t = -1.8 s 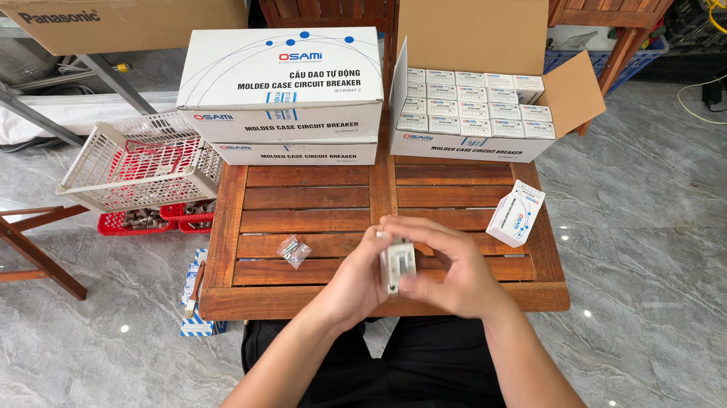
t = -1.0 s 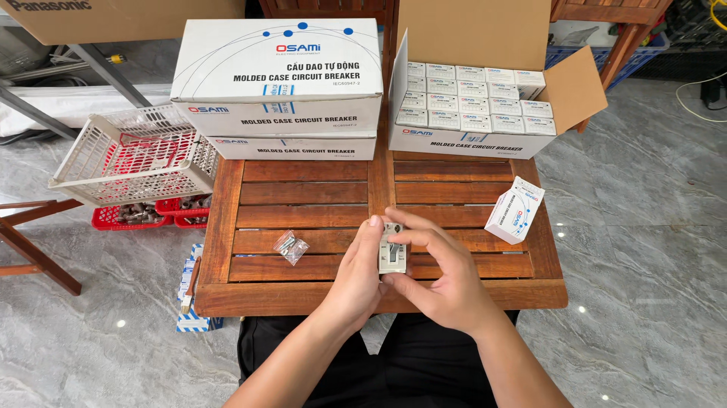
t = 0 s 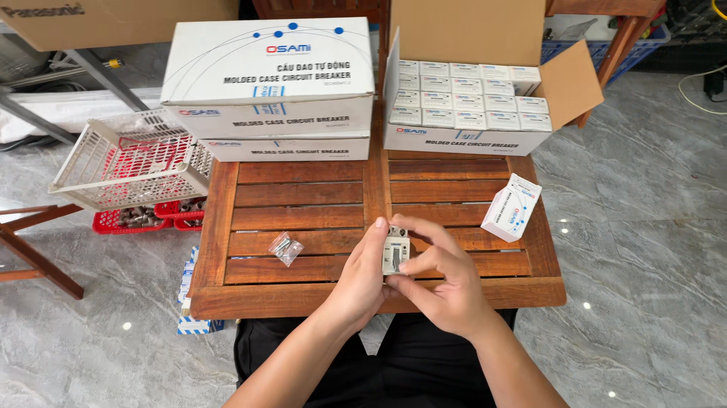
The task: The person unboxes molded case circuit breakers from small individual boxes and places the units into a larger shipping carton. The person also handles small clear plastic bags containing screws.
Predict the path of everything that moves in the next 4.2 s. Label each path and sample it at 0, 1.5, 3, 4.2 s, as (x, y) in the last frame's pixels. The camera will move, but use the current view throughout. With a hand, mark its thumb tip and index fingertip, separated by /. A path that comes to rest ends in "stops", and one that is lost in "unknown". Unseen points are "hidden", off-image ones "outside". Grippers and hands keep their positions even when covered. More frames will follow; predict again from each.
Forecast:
white circuit breaker: (395, 252) (538, 239) (429, 260) hidden
small white breaker box: (510, 209) (464, 262) (433, 280) (417, 263)
clear plastic bag of screws: (285, 248) (285, 248) (285, 248) (415, 275)
left hand: (380, 222)/(405, 233) (467, 271)/(454, 259) (427, 275)/(411, 264) (415, 286)/(392, 248)
right hand: (388, 277)/(400, 268) (534, 282)/(520, 207) (441, 274)/(446, 270) (422, 291)/(414, 262)

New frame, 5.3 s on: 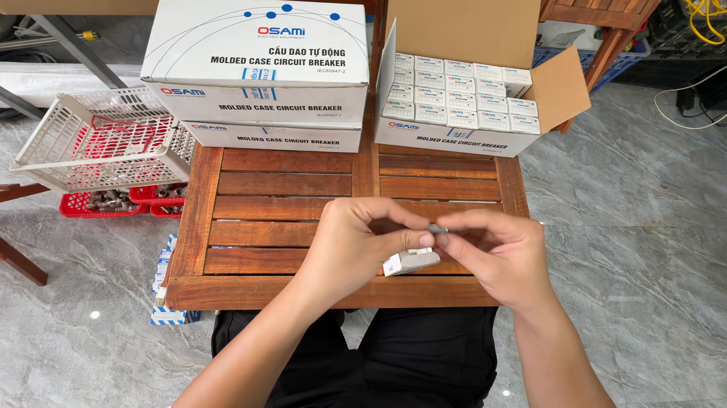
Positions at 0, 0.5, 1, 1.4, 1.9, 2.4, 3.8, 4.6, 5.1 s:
clear plastic bag of screws: (436, 229) (419, 237) hidden hidden hidden hidden hidden hidden hidden
left hand: (439, 238)/(430, 227) (410, 261)/(402, 232) (412, 297)/(399, 257) (418, 308)/(400, 263) (406, 265)/(410, 249) (403, 257)/(410, 245) (408, 276)/(403, 255) (400, 255)/(402, 262) (397, 262)/(392, 272)
right hand: (438, 242)/(438, 222) (432, 240)/(422, 234) (400, 259)/(405, 262) (427, 246)/(420, 240) (427, 261)/(419, 253) (424, 254)/(414, 245) (413, 253)/(408, 250) (413, 254)/(407, 248) (409, 276)/(411, 254)

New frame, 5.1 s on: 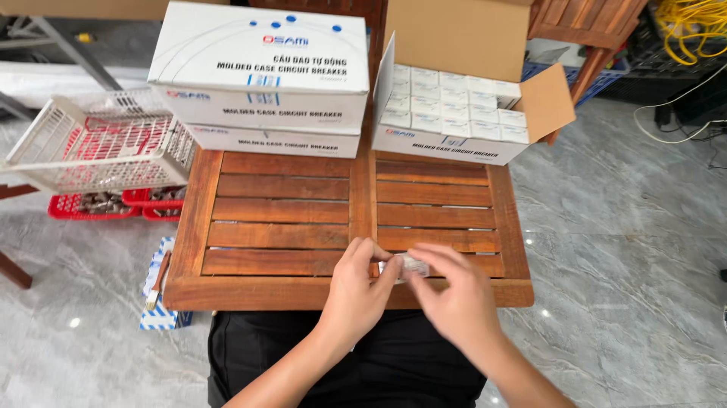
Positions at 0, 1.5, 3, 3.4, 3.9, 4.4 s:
small white breaker box: (404, 269) (447, 233) (519, 89) (517, 96) hidden hidden
left hand: (395, 260)/(390, 270) (445, 254)/(452, 220) (460, 136)/(450, 99) (425, 90)/(420, 45) (405, 104)/(412, 100) (424, 125)/(439, 87)
right hand: (406, 274)/(408, 252) (443, 245)/(450, 213) (512, 107)/(502, 88) (525, 104)/(533, 88) (504, 101)/(553, 44) (516, 136)/(515, 95)

